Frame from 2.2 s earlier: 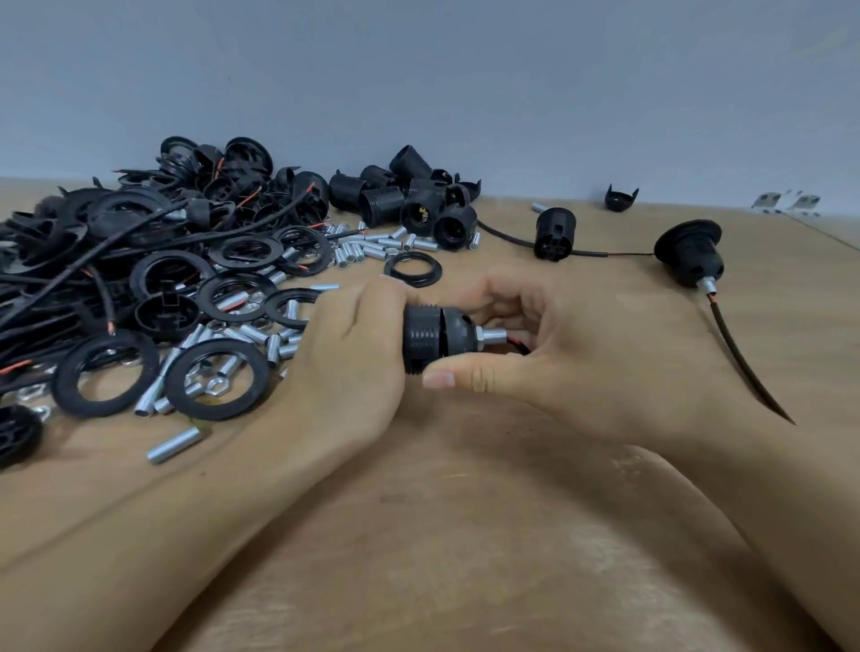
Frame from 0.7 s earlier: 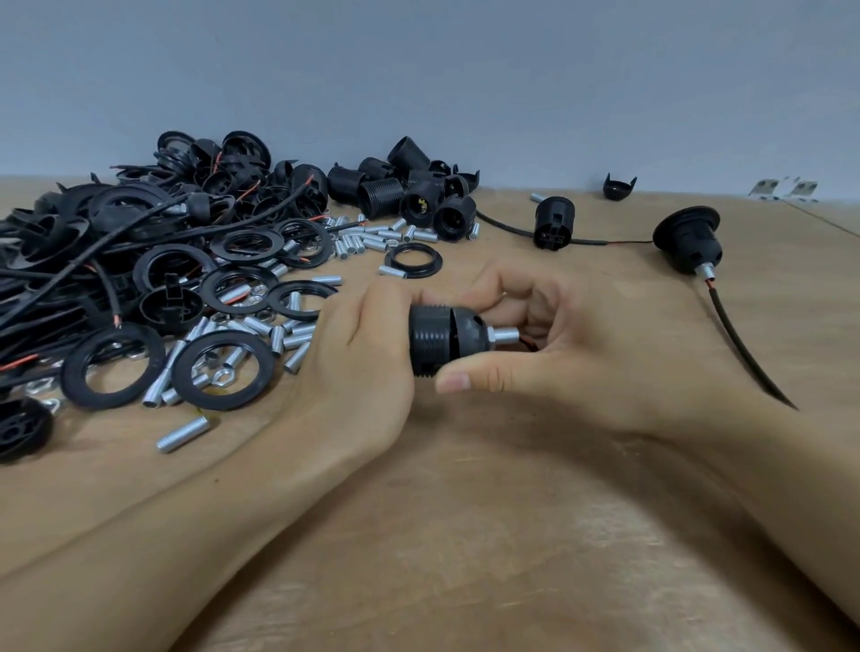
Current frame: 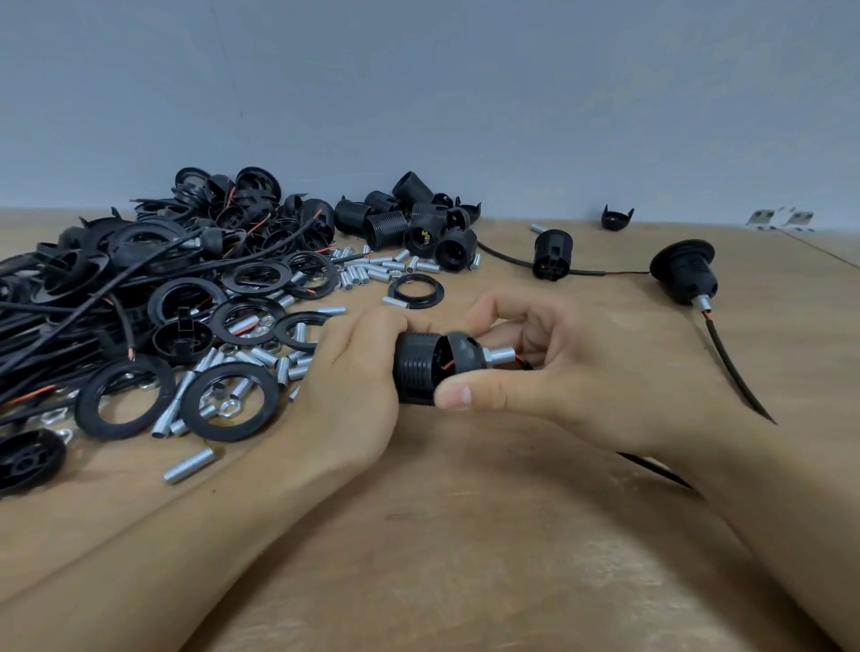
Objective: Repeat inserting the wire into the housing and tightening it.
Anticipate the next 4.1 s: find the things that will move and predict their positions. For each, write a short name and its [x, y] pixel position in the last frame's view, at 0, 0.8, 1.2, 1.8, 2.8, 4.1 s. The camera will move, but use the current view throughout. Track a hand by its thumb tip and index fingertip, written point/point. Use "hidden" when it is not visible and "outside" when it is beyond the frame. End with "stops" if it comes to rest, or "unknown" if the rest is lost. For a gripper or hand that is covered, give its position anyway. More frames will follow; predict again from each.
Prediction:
black threaded socket housing: [414, 367] [418, 356] [416, 344] [413, 402] [412, 379] [391, 340]
black socket cap with metal stem and cable: [465, 354] [459, 350] [458, 340] [489, 323] [494, 352] [518, 324]
left hand: [403, 318]/[441, 355] [391, 301]/[412, 337] [392, 296]/[422, 330] [442, 322]/[470, 326] [440, 299]/[443, 304] [388, 265]/[400, 275]
right hand: [445, 400]/[465, 367] [432, 400]/[454, 353] [429, 394]/[456, 337] [467, 359]/[468, 306] [460, 328]/[455, 340] [436, 318]/[434, 342]

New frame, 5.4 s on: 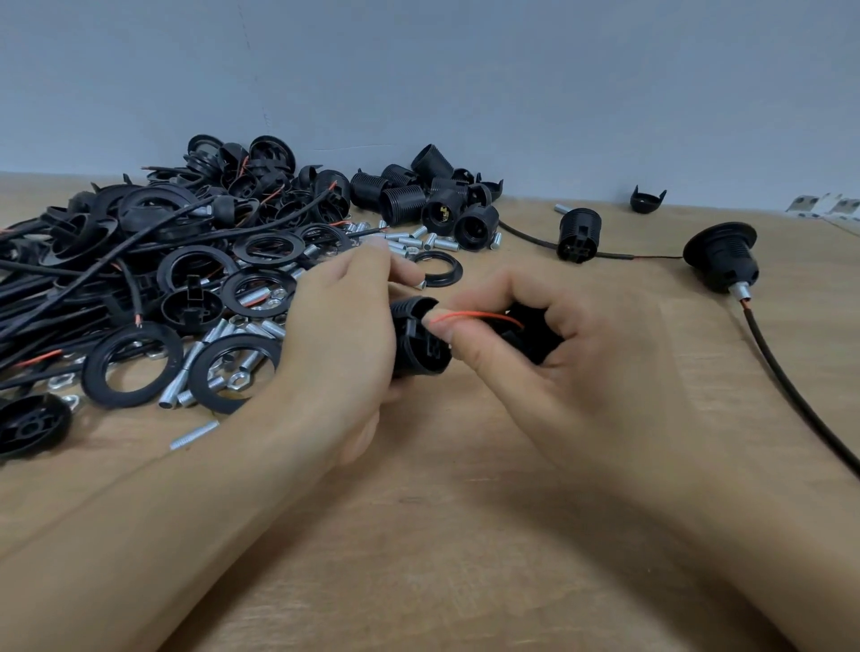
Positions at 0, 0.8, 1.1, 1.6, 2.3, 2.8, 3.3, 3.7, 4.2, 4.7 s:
black threaded socket housing: [417, 336] [417, 338] [398, 326] [396, 318] [406, 334] [413, 343] [406, 342] [411, 345] [402, 328] [401, 324]
black socket cap with metal stem and cable: [533, 332] [535, 332] [522, 335] [530, 325] [538, 355] [543, 346] [525, 360] [514, 362] [487, 335] [462, 345]
left hand: [379, 236]/[417, 282] [368, 210]/[419, 284] [359, 211]/[390, 274] [370, 219]/[417, 270] [379, 227]/[408, 289] [386, 219]/[414, 285] [364, 220]/[415, 292] [364, 215]/[402, 286] [352, 217]/[386, 283] [335, 191]/[369, 262]
right hand: [438, 313]/[437, 320] [453, 312]/[451, 327] [439, 313]/[427, 313] [448, 312]/[447, 323] [453, 364]/[469, 378] [454, 377]/[471, 385] [435, 359]/[450, 369] [432, 361]/[442, 372] [437, 378]/[455, 293] [469, 340]/[424, 297]

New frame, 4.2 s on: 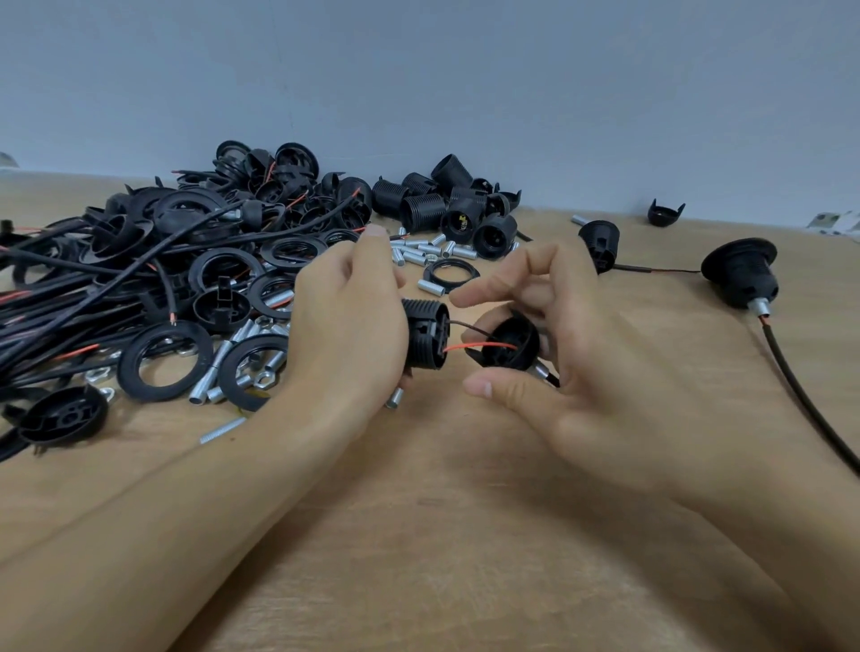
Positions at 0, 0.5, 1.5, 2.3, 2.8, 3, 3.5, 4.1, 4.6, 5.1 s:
black threaded socket housing: [425, 333] [424, 329] [445, 343] [430, 364] [429, 391] [440, 410] [468, 304] [529, 267] [566, 236] [550, 224]
black socket cap with metal stem and cable: [511, 343] [486, 351] [491, 337] [494, 380] [487, 386] [489, 402] [520, 310] [571, 283] [602, 259] [590, 252]
black plastic ring: [451, 276] [451, 276] [451, 276] [451, 276] [451, 276] [451, 276] [451, 276] [461, 305] [477, 242] [463, 238]
left hand: [381, 225]/[411, 289] [366, 199]/[396, 269] [432, 296]/[466, 213] [345, 172]/[524, 280] [400, 223]/[517, 325] unknown
right hand: [460, 382]/[481, 301] [494, 347]/[448, 303] [470, 366]/[440, 333] [472, 397]/[451, 420] [463, 401]/[461, 440] [465, 425]/[453, 447] [494, 323]/[470, 311] [543, 273]/[529, 270] [576, 248]/[559, 248] [560, 253]/[538, 231]

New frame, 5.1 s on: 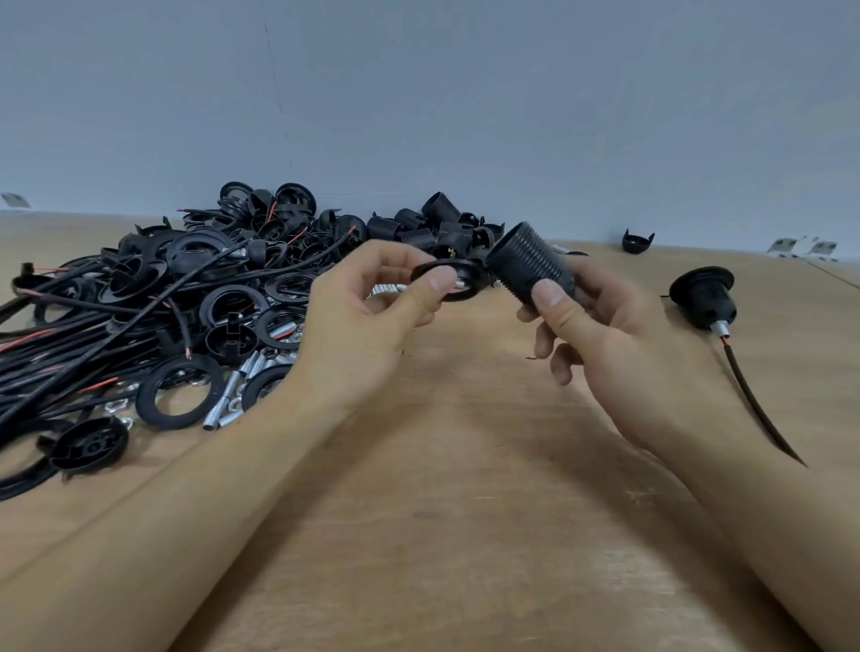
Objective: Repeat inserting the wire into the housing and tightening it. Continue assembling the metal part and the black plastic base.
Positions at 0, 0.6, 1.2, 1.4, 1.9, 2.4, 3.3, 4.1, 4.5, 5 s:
black threaded socket housing: [525, 263] [491, 304] [499, 317] [498, 321] [501, 315] [503, 319] hidden [683, 303] stops
black socket cap with metal stem and cable: [560, 288] [539, 314] [544, 321] [538, 323] [541, 319] [540, 323] hidden [698, 323] stops
black plastic ring: [449, 278] [457, 300] [468, 313] [468, 320] [472, 310] [475, 314] [738, 281] [676, 289] stops
left hand: [451, 276]/[441, 269] [474, 306]/[472, 252] [466, 358]/[479, 280] [405, 280]/[441, 258] [432, 268]/[449, 242] [467, 279]/[477, 256] [378, 318]/[375, 297] [419, 272]/[426, 266] [427, 284]/[426, 285] [441, 300]/[447, 289]
right hand: [534, 289]/[516, 269] [505, 335]/[500, 265] [509, 337]/[492, 291] [507, 338]/[491, 296] [516, 327]/[495, 296] [510, 333]/[490, 302] [623, 293]/[644, 238] [514, 324]/[504, 306] [521, 320]/[510, 306] [519, 322]/[509, 313]

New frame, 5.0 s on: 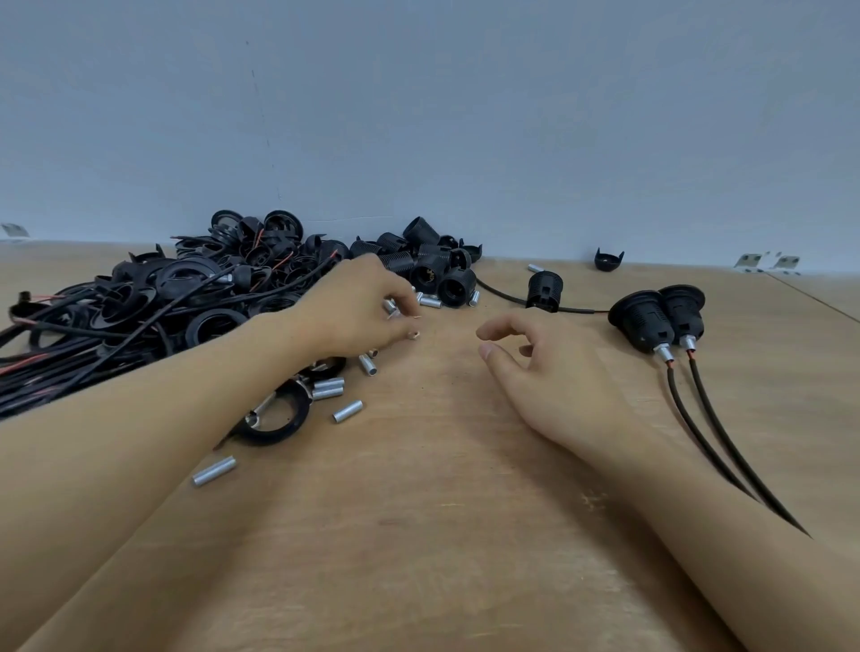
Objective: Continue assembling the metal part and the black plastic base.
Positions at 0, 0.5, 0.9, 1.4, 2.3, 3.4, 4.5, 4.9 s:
threaded metal tube: hidden hidden hidden [461, 378] [443, 335] [446, 340] [460, 321] [461, 320]
small metal hex nut: hidden hidden hidden hidden [432, 332] [436, 339] [453, 320] [455, 320]
left hand: [416, 319]/[422, 309] [415, 324]/[423, 325] [452, 381]/[461, 387] [445, 395]/[455, 393] [424, 326]/[444, 325] [427, 335]/[435, 329] [412, 374]/[445, 292] [416, 364]/[438, 282]
right hand: [485, 340]/[475, 331] [482, 340]/[473, 328] [478, 364]/[458, 352] [469, 371]/[463, 372] [460, 342]/[450, 331] [448, 348]/[443, 329] [472, 320]/[467, 323] [476, 318]/[470, 324]

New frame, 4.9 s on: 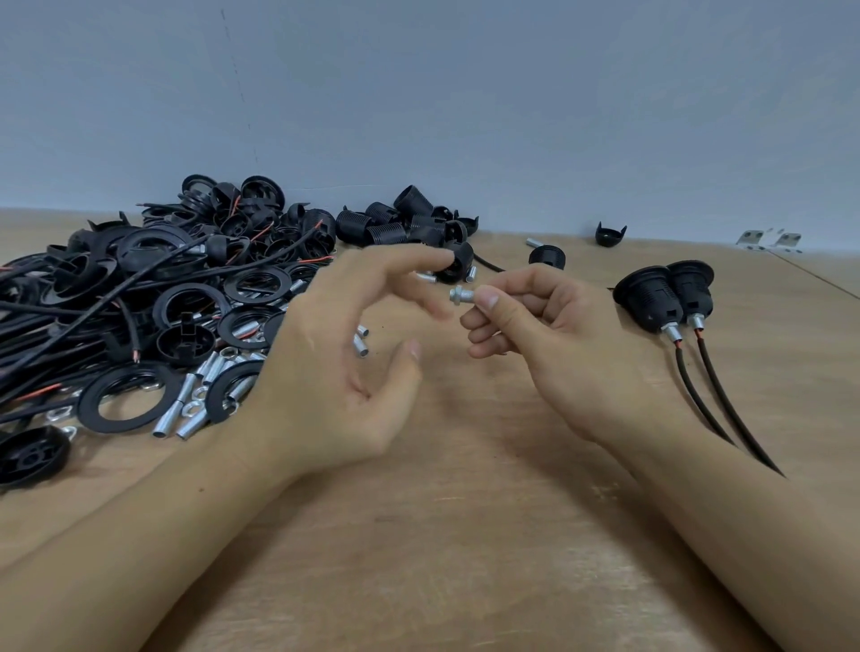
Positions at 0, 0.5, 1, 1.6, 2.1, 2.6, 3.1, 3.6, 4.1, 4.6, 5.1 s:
threaded metal tube: [462, 296] [460, 309] [450, 311] [463, 307] [448, 316] [449, 319] [450, 311] [442, 319] [456, 309] stops
small metal hex nut: [456, 296] [455, 309] [449, 311] [460, 307] [453, 315] [448, 319] [452, 311] [446, 318] [455, 309] stops
left hand: [413, 344]/[438, 252] [427, 357]/[447, 249] [419, 349]/[439, 246] [417, 344]/[438, 257] [446, 328]/[455, 299] [437, 319]/[439, 329] [444, 315]/[435, 300] [451, 329]/[446, 304] [426, 286]/[454, 346] [399, 280]/[457, 351] [405, 280]/[448, 313]
right hand: [479, 293]/[473, 299] [472, 301]/[469, 311] [467, 304]/[464, 314] [473, 297]/[470, 309] [469, 304]/[458, 314] [465, 312]/[457, 317] [467, 313]/[457, 305] [459, 317]/[455, 319] [470, 308]/[469, 309] stops

